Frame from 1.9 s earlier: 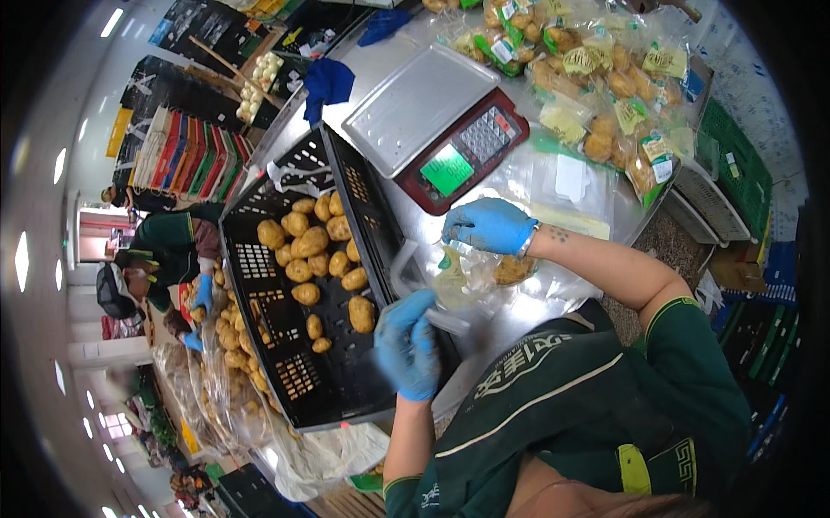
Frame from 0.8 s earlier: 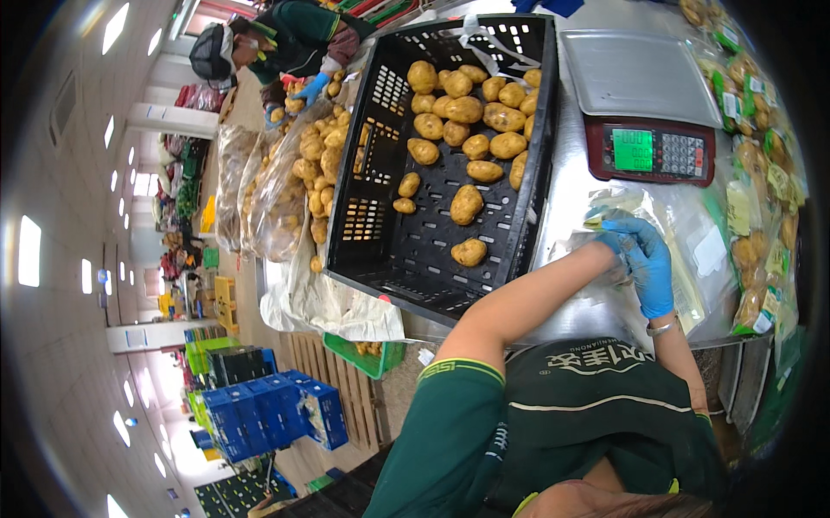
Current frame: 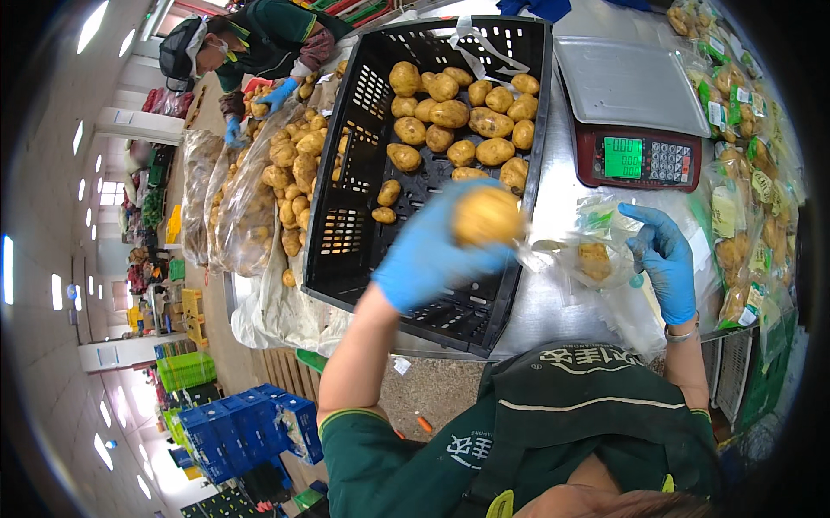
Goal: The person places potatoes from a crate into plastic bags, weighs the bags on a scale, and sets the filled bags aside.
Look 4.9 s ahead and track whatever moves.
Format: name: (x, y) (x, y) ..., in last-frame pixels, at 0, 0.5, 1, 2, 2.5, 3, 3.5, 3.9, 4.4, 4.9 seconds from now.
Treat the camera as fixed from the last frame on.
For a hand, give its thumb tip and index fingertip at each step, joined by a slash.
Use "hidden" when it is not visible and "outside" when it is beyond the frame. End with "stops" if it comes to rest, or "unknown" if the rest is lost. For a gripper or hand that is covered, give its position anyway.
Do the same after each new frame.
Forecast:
clear printed plastic bag: (586, 250) (594, 240) (575, 252) (669, 96) (673, 118) (698, 133) (640, 98) (716, 178) (609, 252) (627, 247)
oval potato: (488, 216) (379, 252) (379, 252) (379, 252) (379, 252) (379, 252) (379, 252) (377, 256) (370, 257) (370, 257)
large oblong potato: (454, 214) (459, 212) (493, 223) (700, 153) (680, 112) hidden hidden hidden hidden hidden
small lumpy potato: (454, 265) (454, 265) (454, 265) (454, 265) (454, 265) (454, 265) (454, 265) (454, 265) (459, 241) (637, 264)
left hand: (511, 254)/(491, 188) (469, 228)/(448, 196) (484, 248)/(539, 177) (608, 220)/(620, 148) (515, 258)/(523, 238) (506, 228)/(512, 216) (394, 228)/(391, 218) (374, 253)/(376, 245) (460, 247)/(467, 230) (634, 282)/(618, 249)
right hand: (629, 246)/(626, 209) (634, 284)/(619, 260) (605, 266)/(608, 215) outside (661, 34)/(644, 4) (682, 109)/(671, 81) (670, 87)/(659, 77) (730, 144)/(723, 120) (645, 270)/(647, 233) (646, 252)/(646, 231)

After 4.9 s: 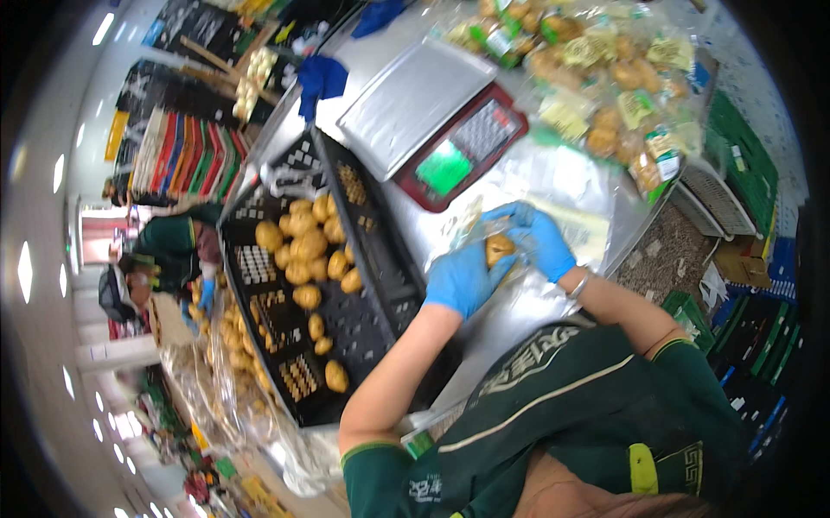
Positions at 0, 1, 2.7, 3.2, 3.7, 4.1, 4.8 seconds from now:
clear printed plastic bag: (482, 243) (547, 9) hidden hidden hidden hidden hidden
clear printed plastic bag: hidden (529, 217) (492, 247) (478, 256) (484, 260) (449, 277) (412, 295)
slim oval potato: (351, 280) (351, 280) (360, 281) (368, 308) (354, 339) (344, 363) (344, 363)
large knobbly potato: (369, 260) (369, 260) (369, 260) (369, 260) (359, 282) (341, 326) (438, 278)
left hand: (510, 264)/(481, 248) (401, 313)/(393, 289) (354, 277)/(369, 269) (375, 310)/(360, 280) (367, 298)/(362, 263) (304, 336)/(347, 300) (469, 334)/(454, 295)
right hand: (503, 232)/(490, 216) (522, 36)/(524, 4) (521, 243)/(521, 236) (505, 236)/(508, 230) (512, 245)/(514, 241) (475, 258)/(474, 250) (492, 220)/(486, 218)

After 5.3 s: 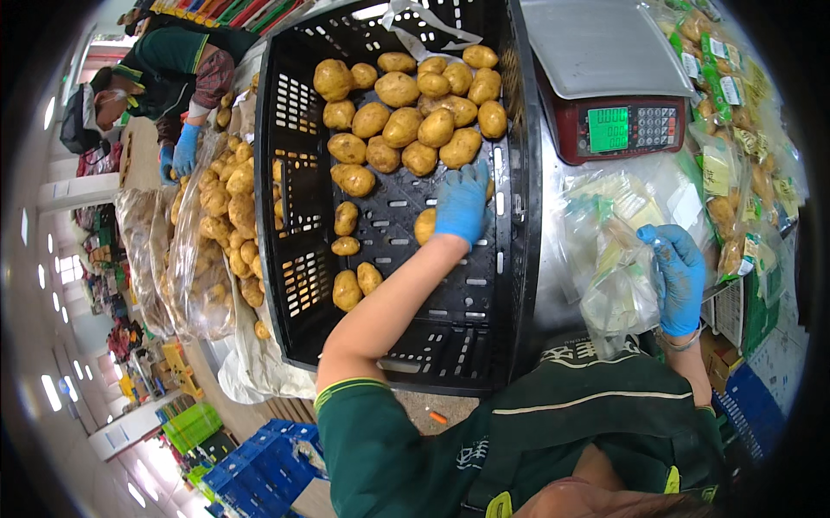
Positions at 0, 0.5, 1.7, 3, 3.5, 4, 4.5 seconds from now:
clear printed plastic bag: (615, 269) (621, 253) (659, 248) (601, 51) (725, 153) (609, 262) (663, 271)
large knobbly potato: (614, 250) (634, 250) hidden hidden hidden hidden hidden
large oval potato: (484, 189) (601, 293) hidden hidden hidden hidden hidden
round potato: (427, 227) (427, 227) (427, 227) (427, 227) (427, 227) (442, 198) (650, 279)
left hand: (486, 210)/(476, 163) (565, 309)/(630, 242) (655, 297)/(675, 229) (534, 332)/(559, 306) (355, 287)/(371, 263) (442, 204)/(458, 188) (640, 316)/(654, 247)
right hand: (653, 243)/(648, 234) (556, 279)/(550, 261) (707, 147)/(687, 130) (596, 36)/(598, 33) (695, 191)/(690, 172) (637, 236)/(629, 211) (696, 261)/(692, 238)

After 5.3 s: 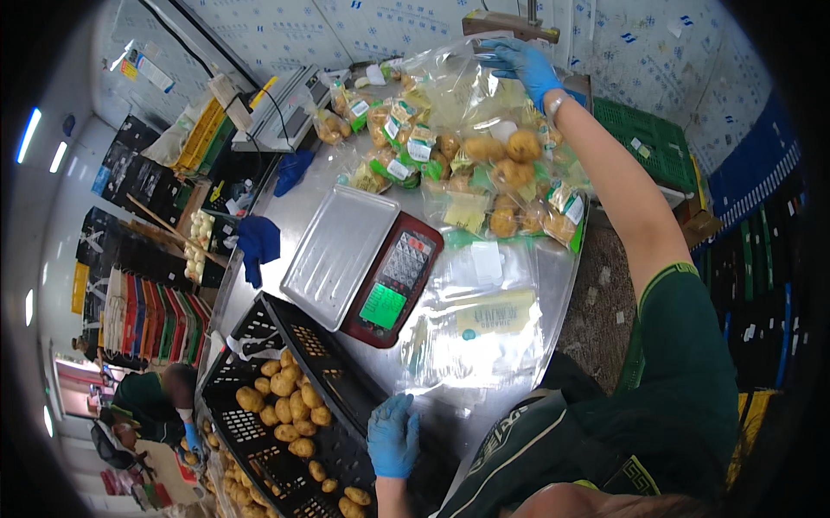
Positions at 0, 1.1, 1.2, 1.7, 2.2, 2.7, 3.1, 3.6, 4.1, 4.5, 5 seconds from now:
clear printed plastic bag: (477, 324) (459, 347) (452, 350) (463, 342) (451, 355) (411, 384) (398, 388) (392, 384) (399, 387) (398, 388) (417, 400)
cracked potato: (302, 447) (302, 447) (302, 447) (308, 447) (297, 453) (363, 437) (401, 417) (402, 417) (350, 437) (353, 434) (394, 408)
left hand: (416, 417)/(409, 399) (469, 396)/(468, 388) (465, 405)/(465, 401) (320, 452)/(299, 435) (313, 460)/(297, 433) (395, 450)/(354, 414) (432, 424)/(381, 397) (431, 423)/(381, 397) (315, 441)/(356, 413) (321, 432)/(356, 405) (406, 420)/(383, 398)
right hand: (498, 55)/(492, 49) (473, 345)/(481, 339) (464, 323)/(472, 318) (464, 327)/(466, 322) (440, 348)/(440, 341) (405, 394)/(400, 386) (412, 389)/(400, 382) (406, 386)/(396, 385) (387, 401)/(373, 400) (385, 404)/(373, 402) (395, 377)/(388, 376)

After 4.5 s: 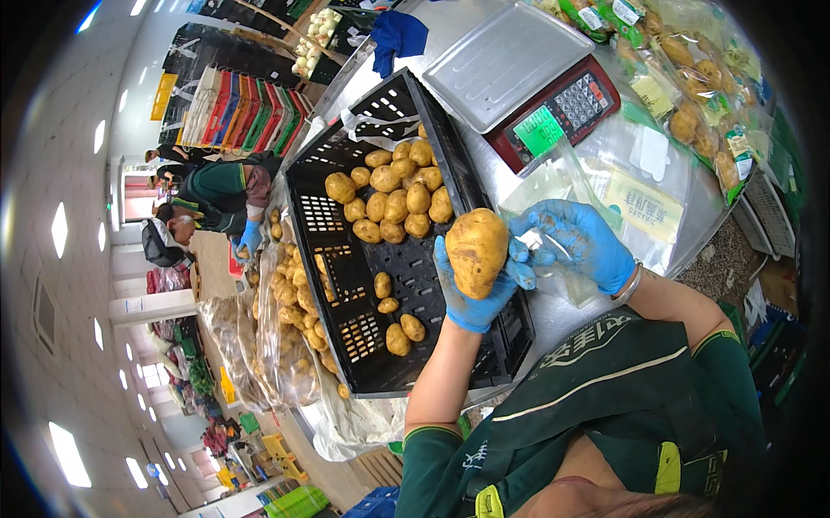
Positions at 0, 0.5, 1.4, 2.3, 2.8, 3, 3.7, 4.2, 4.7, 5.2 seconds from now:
clear printed plastic bag: (555, 218) (555, 245) (540, 253) (542, 232) (516, 225) (533, 224) (560, 226) (483, 78) (503, 52) (516, 82)
cracked potato: (476, 253) (538, 240) (523, 229) (507, 211) (524, 180) (543, 175) (555, 175) hidden hidden hidden
smooth yellow potato: (418, 198) (418, 198) (418, 198) (528, 252) (511, 204) (523, 196) (544, 212) hidden hidden hidden
plump yellow potato: (445, 179) (445, 179) (445, 179) (445, 179) (445, 179) (445, 179) (507, 250) (548, 116) (478, 34) (502, 54)
left hand: (431, 237)/(494, 218) (546, 260)/(519, 225) (419, 296)/(408, 275) (537, 268)/(526, 219) (402, 217)/(403, 206) (448, 231)/(447, 204) (499, 253)/(510, 209) (486, 239)/(480, 208) (502, 283)/(505, 264) (494, 278)/(501, 261)
right hand: (538, 229)/(518, 222) (550, 205)/(538, 202) (580, 206)/(582, 215) (547, 206)/(539, 202) (566, 194)/(562, 197) (568, 213)/(566, 212) (551, 199)/(543, 198) outside outside (592, 80)/(584, 62)

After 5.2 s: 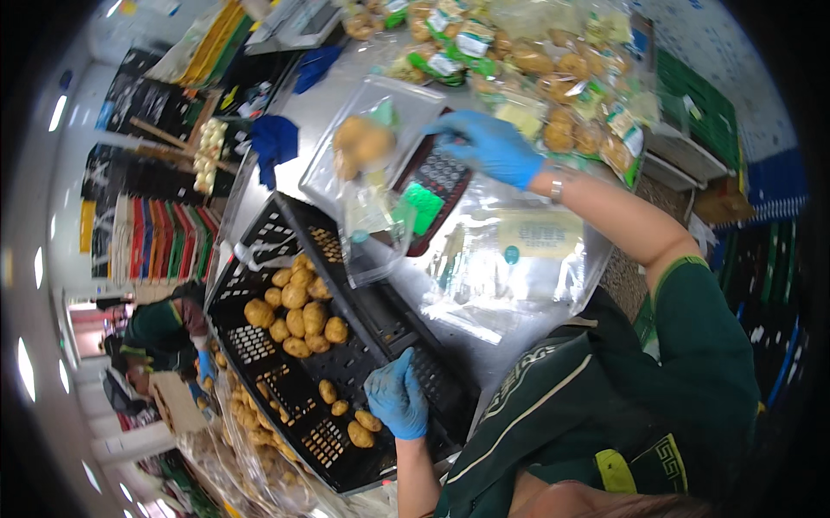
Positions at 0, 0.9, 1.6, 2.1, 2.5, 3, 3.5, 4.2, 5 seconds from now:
clear printed plastic bag: (371, 181) (372, 169) (347, 252) (368, 253) (390, 232) (374, 227) (385, 235) (382, 246) (328, 156)
plump yellow potato: (350, 158) (347, 151) (363, 258) (373, 399) (381, 410) stops
brownish potato: (317, 339) (317, 339) (317, 339) (317, 339) (317, 339) (317, 339) (317, 338) (316, 348) (317, 143)
left hand: (411, 369)/(411, 354) (365, 180)/(354, 164) (376, 266)/(360, 232) (380, 403)/(366, 384) (325, 330)/(315, 326) (352, 250)/(339, 230) (326, 341)/(316, 330) (295, 365)/(335, 323) (337, 138)/(314, 127)
right hand: (443, 148)/(433, 131) (502, 253)/(489, 242) (480, 279)/(467, 266) (417, 284)/(413, 222) (444, 244)/(439, 234) (425, 231)/(422, 227) (446, 243)/(436, 240) (450, 270)/(440, 270) (355, 131)/(349, 140)

